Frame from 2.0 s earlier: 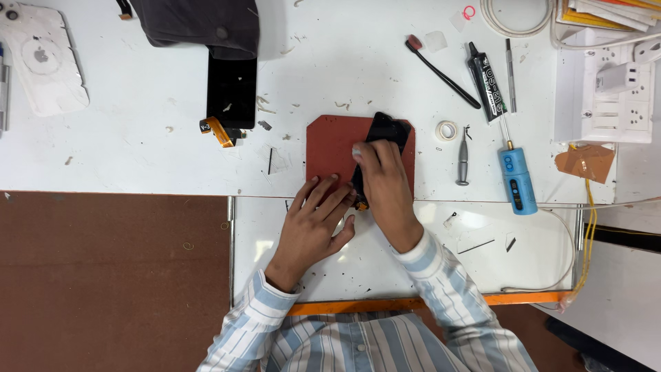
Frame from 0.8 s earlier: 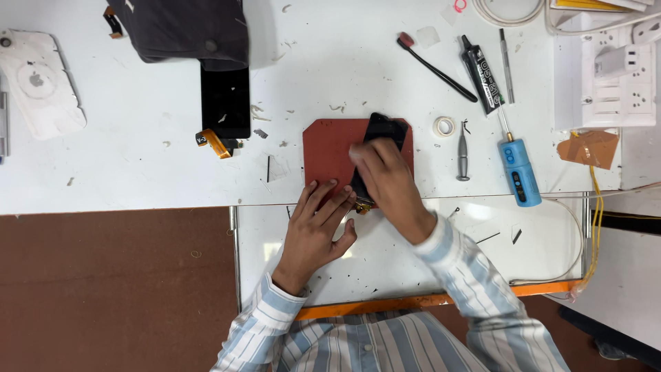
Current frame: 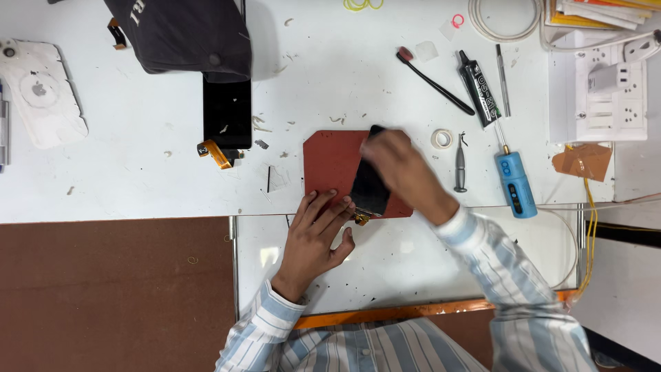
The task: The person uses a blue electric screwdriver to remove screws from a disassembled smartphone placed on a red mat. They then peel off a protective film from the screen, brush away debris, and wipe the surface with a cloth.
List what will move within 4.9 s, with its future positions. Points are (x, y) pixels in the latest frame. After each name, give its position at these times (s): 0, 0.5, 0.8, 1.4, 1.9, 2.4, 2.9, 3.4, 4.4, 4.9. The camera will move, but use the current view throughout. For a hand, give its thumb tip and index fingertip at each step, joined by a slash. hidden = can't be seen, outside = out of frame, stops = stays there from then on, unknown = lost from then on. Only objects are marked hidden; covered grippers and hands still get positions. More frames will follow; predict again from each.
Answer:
small grey cleaning cloth: (367, 149) (361, 153) (355, 170) (354, 177) (399, 158) (399, 158) (399, 158) (399, 158) (413, 135) (422, 134)
black brush with reddish bristles: (435, 83) (435, 83) (435, 83) (435, 83) (435, 83) (434, 111) (418, 210) (416, 208) (386, 192) (382, 191)
left hand: (347, 227)/(351, 210) (347, 228)/(350, 210) (347, 227)/(351, 210) (363, 231)/(353, 207) (375, 212)/(351, 188) (373, 205)/(343, 177) (361, 209)/(333, 177) (362, 210)/(333, 177) (362, 210)/(332, 180) (361, 212)/(332, 183)
right hand: (367, 160)/(365, 150) (361, 166)/(357, 156) (361, 168)/(356, 159) (370, 178)/(359, 168) (415, 124)/(411, 112) (449, 123)/(446, 117) (414, 218)/(415, 198) (411, 219)/(409, 197) (408, 200)/(388, 178) (409, 194)/(388, 169)

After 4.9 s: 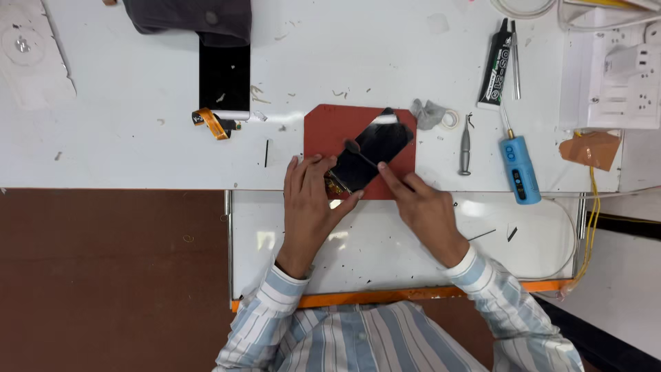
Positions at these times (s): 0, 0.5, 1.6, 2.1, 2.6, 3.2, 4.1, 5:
small grey cleaning cloth: (428, 114) (428, 114) (422, 109) (354, 148) (353, 142) (343, 145) (346, 140) (360, 180)
black brush with reddish bristles: (383, 170) (391, 162) (469, 109) stops
right hand: (410, 177)/(390, 149) (415, 177)/(397, 147) (421, 120)/(423, 103) (365, 161)/(355, 143) (364, 153)/(353, 141) (355, 154)/(352, 142) (357, 146)/(359, 141) (376, 184)/(375, 176)

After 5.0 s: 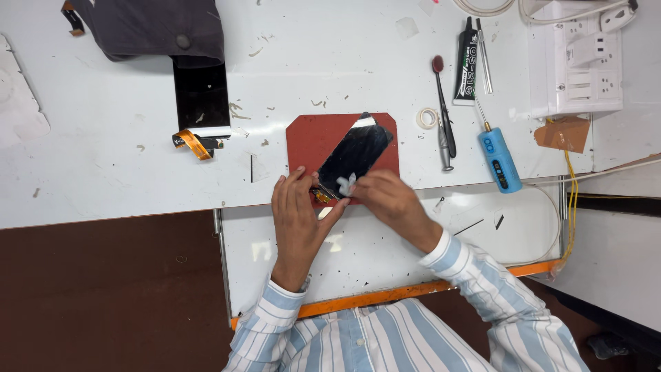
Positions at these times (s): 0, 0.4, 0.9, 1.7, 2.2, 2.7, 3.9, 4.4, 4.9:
black phone screen with notch and flex cable: (354, 156) (351, 157) (348, 156) (342, 149) (350, 141) (388, 147) (352, 113) stops
small grey cleaning cloth: (347, 185) (391, 118) (362, 139) (420, 78) stops
left hand: (347, 202)/(315, 177) (345, 202)/(312, 176) (343, 200)/(311, 175) (331, 193)/(305, 150) (344, 187)/(342, 170) (361, 213)/(363, 197) outside unknown
right hand: (364, 187)/(361, 179) (386, 136)/(388, 134) (369, 147)/(369, 139) (376, 146)/(387, 125) (370, 158)/(356, 147) (377, 151)/(367, 155) unknown

